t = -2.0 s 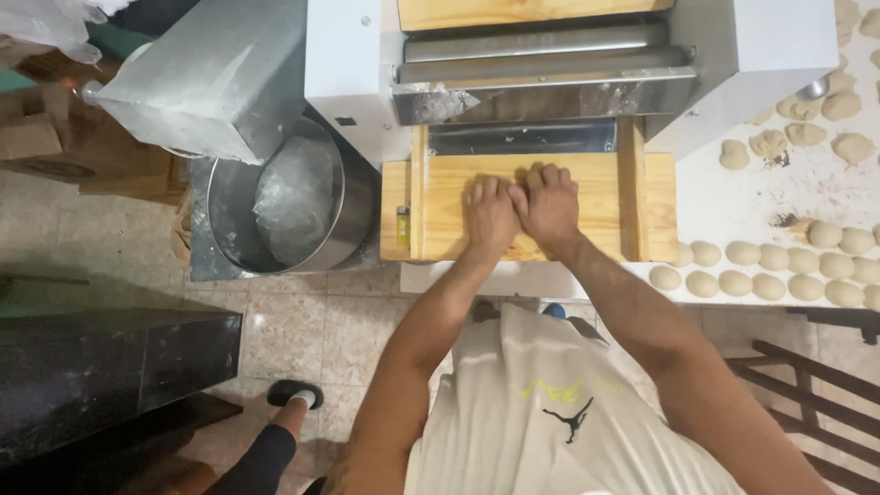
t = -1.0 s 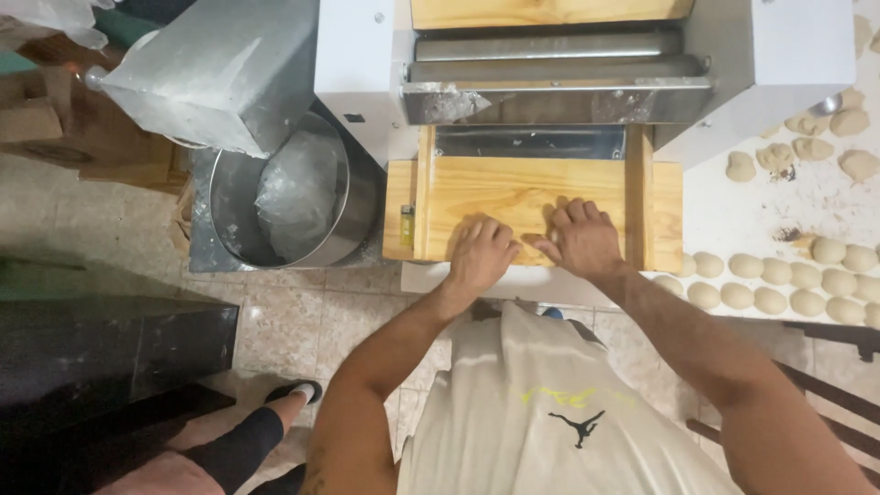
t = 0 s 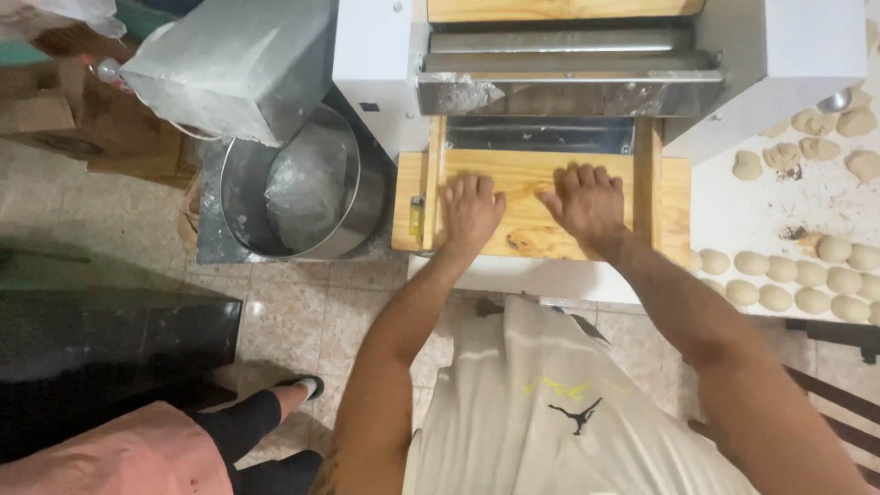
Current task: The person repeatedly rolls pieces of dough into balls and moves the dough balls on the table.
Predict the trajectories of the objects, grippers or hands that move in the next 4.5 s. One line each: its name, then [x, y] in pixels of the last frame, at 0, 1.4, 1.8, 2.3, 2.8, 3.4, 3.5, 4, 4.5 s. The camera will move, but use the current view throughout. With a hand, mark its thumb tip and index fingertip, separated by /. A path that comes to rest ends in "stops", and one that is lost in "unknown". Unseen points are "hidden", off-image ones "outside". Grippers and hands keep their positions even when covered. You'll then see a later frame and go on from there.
smooth dough ball: hidden hidden [503, 209] [562, 260] [794, 240] [769, 234] stops
smooth dough ball: hidden hidden [568, 209] [717, 304] [810, 242] stops
small dough piece: [747, 165] [747, 165] [747, 165] [747, 165] [747, 165] [786, 191] [793, 196] [736, 297] hidden
small dough piece: [781, 157] [781, 157] [781, 157] [781, 157] [781, 157] [781, 157] [790, 157] [818, 182] [552, 198]
left hand: [501, 195]/[488, 188] [518, 191]/[506, 178] [497, 233]/[503, 183] [575, 274]/[580, 244] [798, 249]/[809, 229] [751, 181]/[763, 173] [791, 205]/[794, 190] [743, 294]/[731, 287] [513, 188]/[512, 180]
right hand: [538, 200]/[567, 180] [538, 185]/[563, 175] [556, 228]/[567, 194] [723, 313]/[710, 280] [818, 253]/[836, 229] [841, 189]/[848, 165] [804, 171]/[815, 147] outside/[870, 155] [553, 206]/[547, 195]

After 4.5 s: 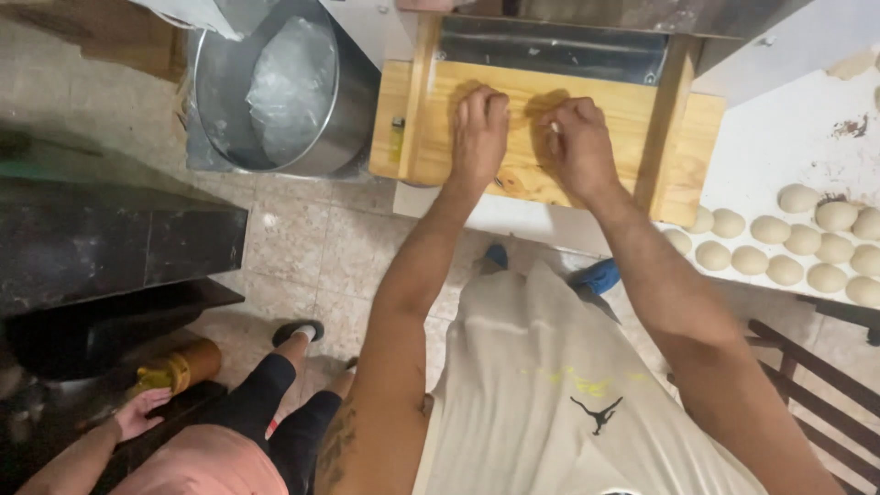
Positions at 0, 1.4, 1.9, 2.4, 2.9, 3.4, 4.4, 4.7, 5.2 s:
left hand: [507, 109]/[506, 99] [524, 113]/[500, 93] [516, 127]/[490, 117] [530, 100]/[507, 76] [529, 77]/[513, 66] [536, 82]/[521, 74] [522, 155]/[510, 143] [532, 78]/[517, 79] [523, 149]/[513, 132]
right hand: [548, 136]/[543, 121] [544, 112]/[572, 91] [527, 148]/[566, 119] [518, 99]/[573, 80] [535, 68]/[572, 61] [532, 69]/[557, 74] [522, 151]/[554, 141] [546, 69]/[566, 74] [513, 155]/[547, 128]

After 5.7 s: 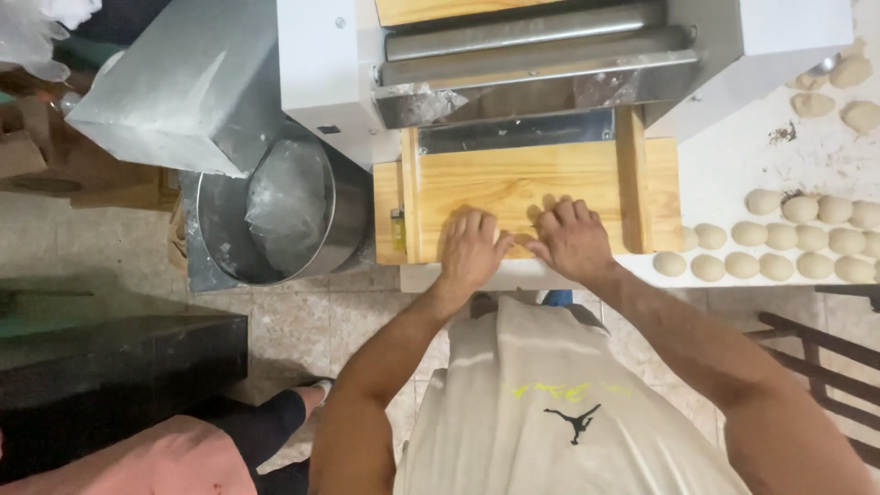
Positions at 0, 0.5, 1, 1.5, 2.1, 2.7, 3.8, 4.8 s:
left hand: [511, 240]/[491, 224] [492, 227]/[473, 213] [501, 197]/[478, 182] [504, 163]/[485, 155] [517, 223]/[507, 212] [509, 204]/[482, 188] [507, 233]/[497, 219] [497, 184]/[482, 178]
right hand: [524, 247]/[549, 222] [531, 222]/[566, 194] [526, 188]/[563, 165] [524, 157]/[558, 146] [507, 225]/[531, 195] [518, 201]/[551, 170] [521, 255]/[543, 221] [522, 177]/[557, 156]

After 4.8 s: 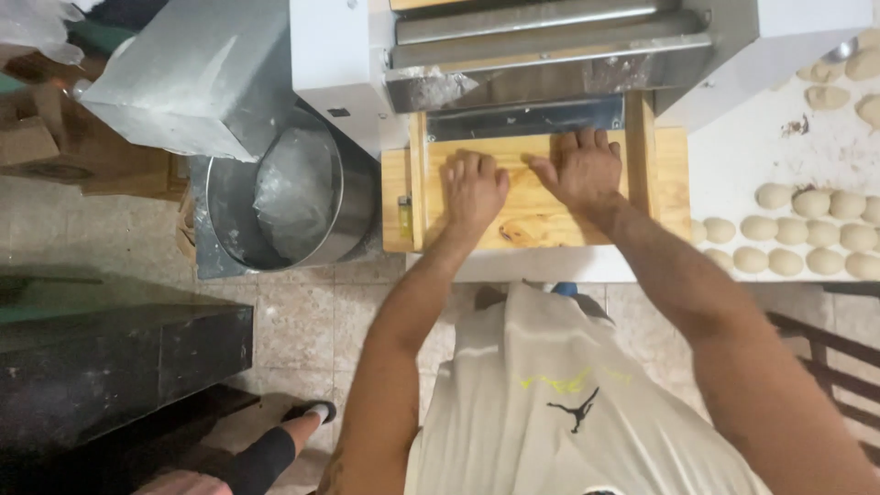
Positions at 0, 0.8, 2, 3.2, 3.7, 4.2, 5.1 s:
small dough piece: hidden hidden [710, 305] [705, 202] stops
small dough piece: hidden hidden [760, 270] hidden [739, 199] stops
rough dough piece: [870, 110] [870, 110] hidden outside outside [716, 225] hidden
rough dough piece: hidden hidden outside outside outside [808, 217] hidden
left hand: [506, 172]/[491, 166] [509, 189]/[492, 179] [721, 313]/[733, 289] [823, 147]/[798, 153] [874, 219]/[854, 192] [687, 244]/[674, 251] [517, 157]/[497, 155]
right hand: [531, 165]/[566, 145] [541, 191]/[571, 165] [770, 280]/[749, 260] outside outside [808, 232]/[787, 225] [514, 154]/[538, 148]

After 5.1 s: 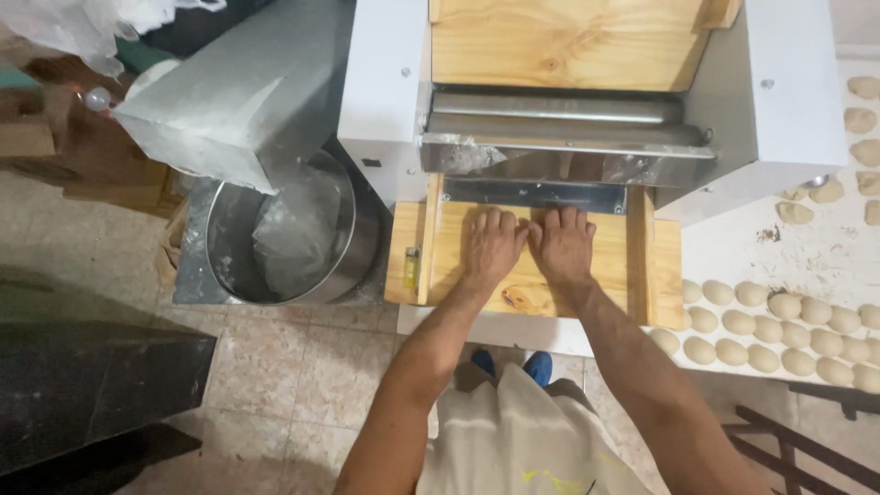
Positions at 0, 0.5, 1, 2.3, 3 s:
left hand: [530, 230]/[511, 225] [531, 225]/[512, 223] [533, 228]/[515, 221] [522, 249]/[505, 242] [528, 272]/[514, 265]
right hand: [527, 226]/[549, 224] [545, 223]/[560, 223] [533, 234]/[557, 229] [530, 256]/[555, 232] [526, 280]/[552, 258]

